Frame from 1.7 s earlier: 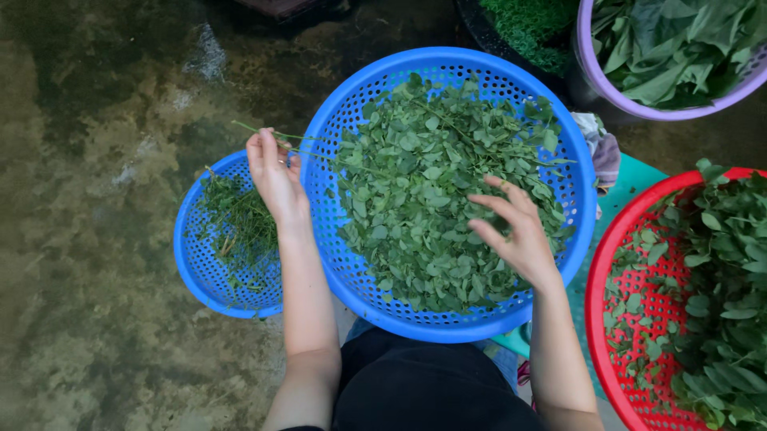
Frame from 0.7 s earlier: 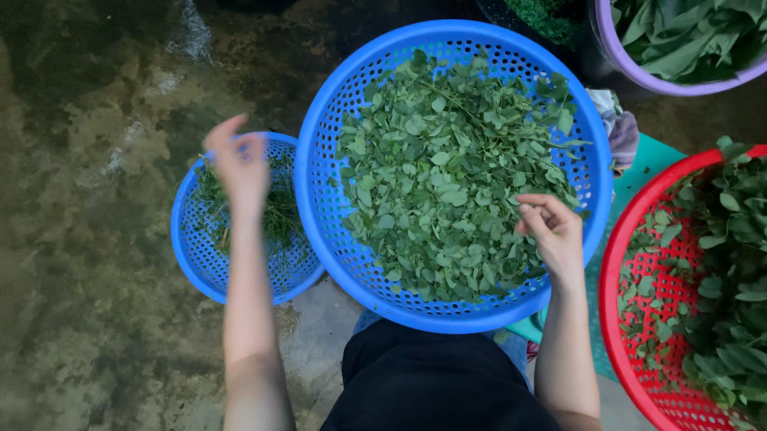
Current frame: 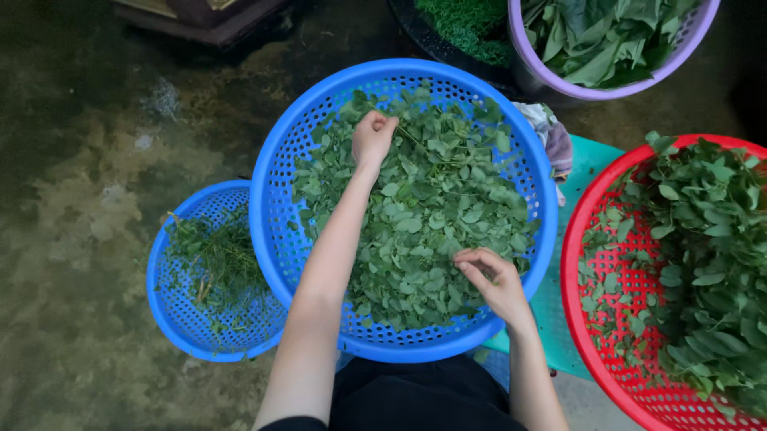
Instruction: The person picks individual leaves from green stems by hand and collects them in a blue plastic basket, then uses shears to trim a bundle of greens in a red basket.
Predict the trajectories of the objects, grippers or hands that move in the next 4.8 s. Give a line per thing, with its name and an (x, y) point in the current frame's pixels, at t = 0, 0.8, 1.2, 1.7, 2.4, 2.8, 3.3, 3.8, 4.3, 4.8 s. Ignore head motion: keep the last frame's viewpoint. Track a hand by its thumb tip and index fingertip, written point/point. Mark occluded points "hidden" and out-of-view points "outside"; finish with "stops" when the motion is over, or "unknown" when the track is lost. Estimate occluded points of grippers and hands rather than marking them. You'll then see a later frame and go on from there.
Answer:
long leafy green sprig: (413, 141) (409, 205) (406, 251) (392, 238) (402, 251) (398, 246) (375, 242) (391, 225) (398, 226) (381, 202)
left hand: (395, 120)/(386, 126) (375, 156)/(371, 157) (406, 187)/(397, 189) (349, 164)/(352, 168) (390, 185)/(401, 184) (385, 178)/(401, 160) (347, 168)/(359, 165) (386, 173)/(393, 167) (399, 203)/(398, 196) (375, 186)/(371, 180)
right hand: (463, 267)/(458, 261) (496, 247)/(487, 239) (410, 206)/(409, 184) (450, 225)/(457, 225) (410, 215)/(409, 207) (420, 213)/(419, 197) (437, 218)/(436, 215) (403, 246)/(405, 231) (412, 228)/(419, 224) (453, 251)/(459, 253)

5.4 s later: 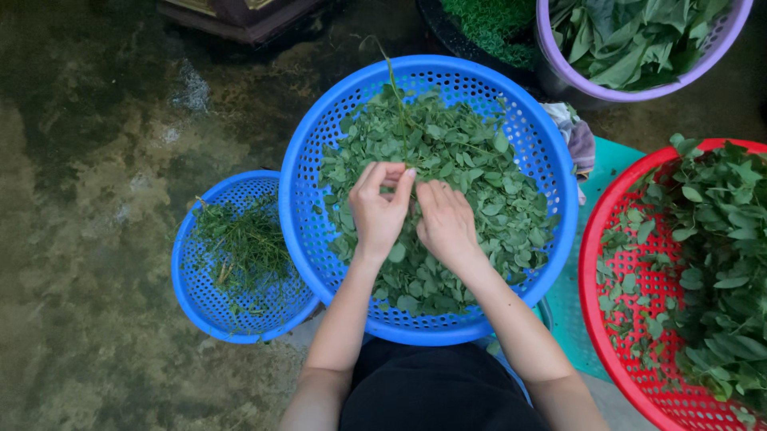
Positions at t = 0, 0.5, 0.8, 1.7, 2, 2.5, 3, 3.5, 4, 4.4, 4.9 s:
long leafy green sprig: (407, 162) (361, 169) (389, 175) (380, 184) (386, 195) (364, 204) (363, 192) (328, 149) (375, 164) (343, 162) (226, 169)
left hand: (410, 170)/(404, 167) (341, 147)/(340, 144) (391, 177)/(390, 168) (373, 175)/(373, 168) (383, 184)/(382, 177) (360, 173)/(363, 166) (357, 164)/(360, 158) (324, 142)/(327, 137) (375, 161)/(380, 154) (345, 160)/(340, 153) (225, 176)/(224, 168)
right hand: (426, 215)/(421, 191) (459, 225)/(468, 211) (443, 236)/(448, 214) (432, 231)/(446, 217) (411, 229)/(418, 220) (449, 220)/(457, 208) (434, 236)/(439, 232) (469, 243)/(473, 237) (402, 207)/(396, 198) (419, 239)/(422, 257) (476, 215)/(471, 193)

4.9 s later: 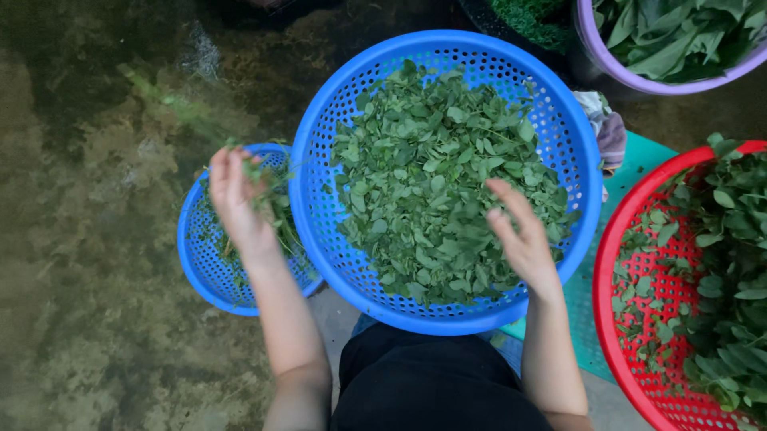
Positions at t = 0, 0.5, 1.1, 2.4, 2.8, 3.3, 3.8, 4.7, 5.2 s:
long leafy green sprig: (234, 150) (228, 204) hidden hidden hidden hidden hidden hidden hidden
long leafy green sprig: hidden hidden (423, 125) (447, 200) (428, 213) (421, 143) (458, 177) (415, 150) (439, 182)
left hand: (232, 157)/(232, 148) (211, 207)/(173, 201) (424, 99)/(422, 107) (457, 149)/(450, 155) (425, 127)/(423, 135) (386, 116)/(387, 115) (416, 150)/(417, 149) (370, 125)/(372, 124) (440, 185)/(442, 177)
right hand: (492, 213)/(488, 190) (488, 214)/(491, 199) (490, 240)/(488, 228) (460, 194)/(470, 136) (449, 199)/(459, 188) (494, 228)/(481, 213) (447, 187)/(449, 178) (491, 231)/(478, 226) (462, 198)/(467, 164)

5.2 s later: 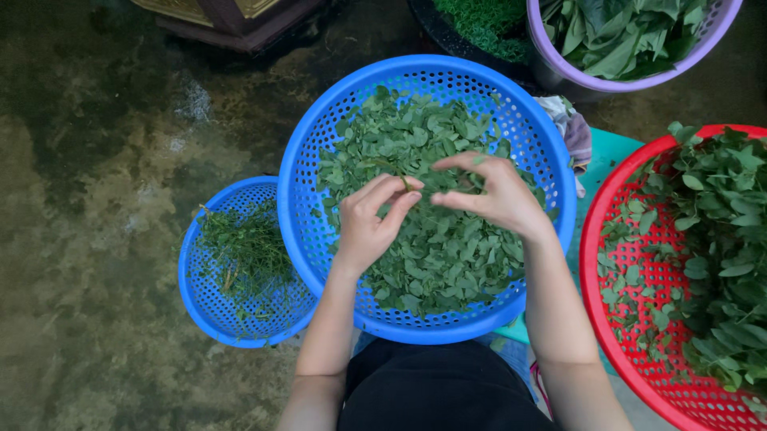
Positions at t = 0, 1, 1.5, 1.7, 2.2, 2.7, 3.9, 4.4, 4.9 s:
long leafy green sprig: (413, 189) (394, 197) (400, 209) (398, 205) (378, 193) (396, 185) (374, 185) (341, 172) (362, 190)
left hand: (415, 192)/(416, 185) (369, 166)/(375, 161) (378, 179)/(388, 177) (390, 191)/(392, 180) (341, 165)/(347, 160) (360, 165)/(364, 162) (343, 166)/(343, 162) (305, 158)/(307, 160) (329, 170)/(330, 169)
right hand: (439, 202)/(440, 170) (426, 220)/(421, 195) (411, 216)/(402, 216) (410, 212)/(400, 212) (455, 218)/(453, 221) (425, 199)/(417, 191) (438, 204)/(418, 180) (498, 217)/(496, 207) (419, 223)/(415, 214)

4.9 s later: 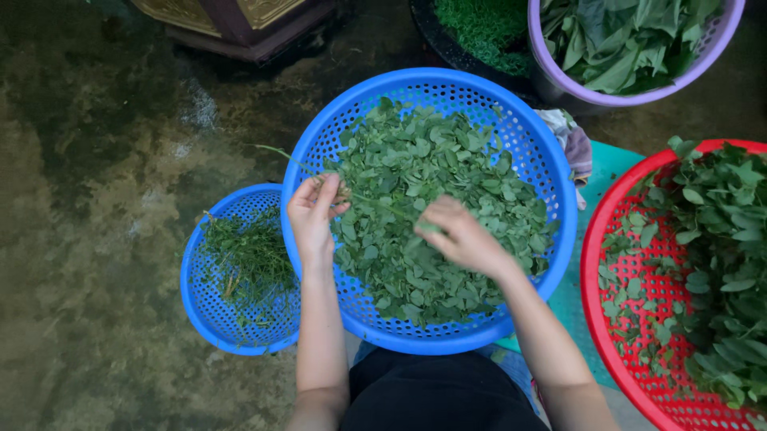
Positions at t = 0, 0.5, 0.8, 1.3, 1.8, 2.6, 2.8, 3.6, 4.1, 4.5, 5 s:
long leafy green sprig: (366, 200) (347, 205) (353, 204) (223, 208) (230, 248) hidden hidden hidden hidden hidden hidden
short green sprig: hidden hidden hidden hidden hidden (426, 152) (433, 155) (440, 210) (424, 213) (357, 188) (276, 193)
left hand: (333, 180)/(334, 178) (321, 185)/(323, 182) (328, 183)/(330, 180) (210, 200)/(212, 196) (216, 237)/(178, 231) (429, 156)/(424, 150) (432, 155)/(429, 152) (428, 201)/(425, 193) (411, 191)/(409, 190) (360, 184)/(360, 187) (289, 191)/(292, 195)
right hand: (421, 233)/(417, 224) (454, 269)/(454, 258) (464, 267)/(469, 261) (492, 227)/(506, 215) (489, 223)/(487, 195) (502, 246)/(513, 242) (485, 251)/(500, 248) (445, 227)/(437, 235) (449, 228)/(444, 237) (435, 253)/(436, 264) (450, 225)/(439, 207)

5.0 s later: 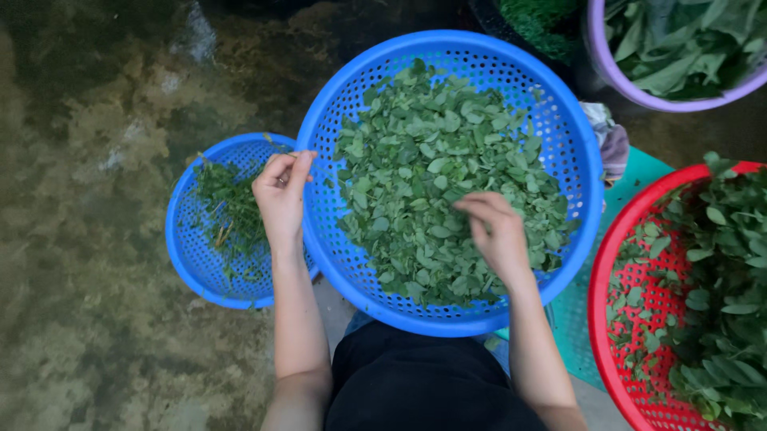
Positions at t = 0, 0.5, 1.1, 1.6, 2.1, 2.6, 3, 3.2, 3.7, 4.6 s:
short green sprig: (294, 153) (194, 161) hidden hidden hidden hidden hidden hidden hidden hidden
handful of loose green leaves: hidden hidden hidden hidden hidden (496, 235) (421, 217) (420, 158) (526, 155) hidden
left hand: (308, 153)/(311, 159) (211, 173)/(210, 172) (410, 205)/(409, 203) (410, 206)/(409, 206) (309, 202)/(306, 199) (250, 210)/(229, 186) (349, 194)/(347, 167) (379, 202)/(375, 178) (386, 198)/(386, 178) (483, 248)/(492, 236)
right hand: (471, 214)/(463, 194) (458, 228)/(447, 223) (463, 219)/(448, 199) (462, 227)/(459, 218) (471, 219)/(467, 229) (484, 233)/(491, 217) (435, 265)/(433, 204) (446, 219)/(412, 173) (507, 170)/(509, 134) (475, 242)/(489, 234)

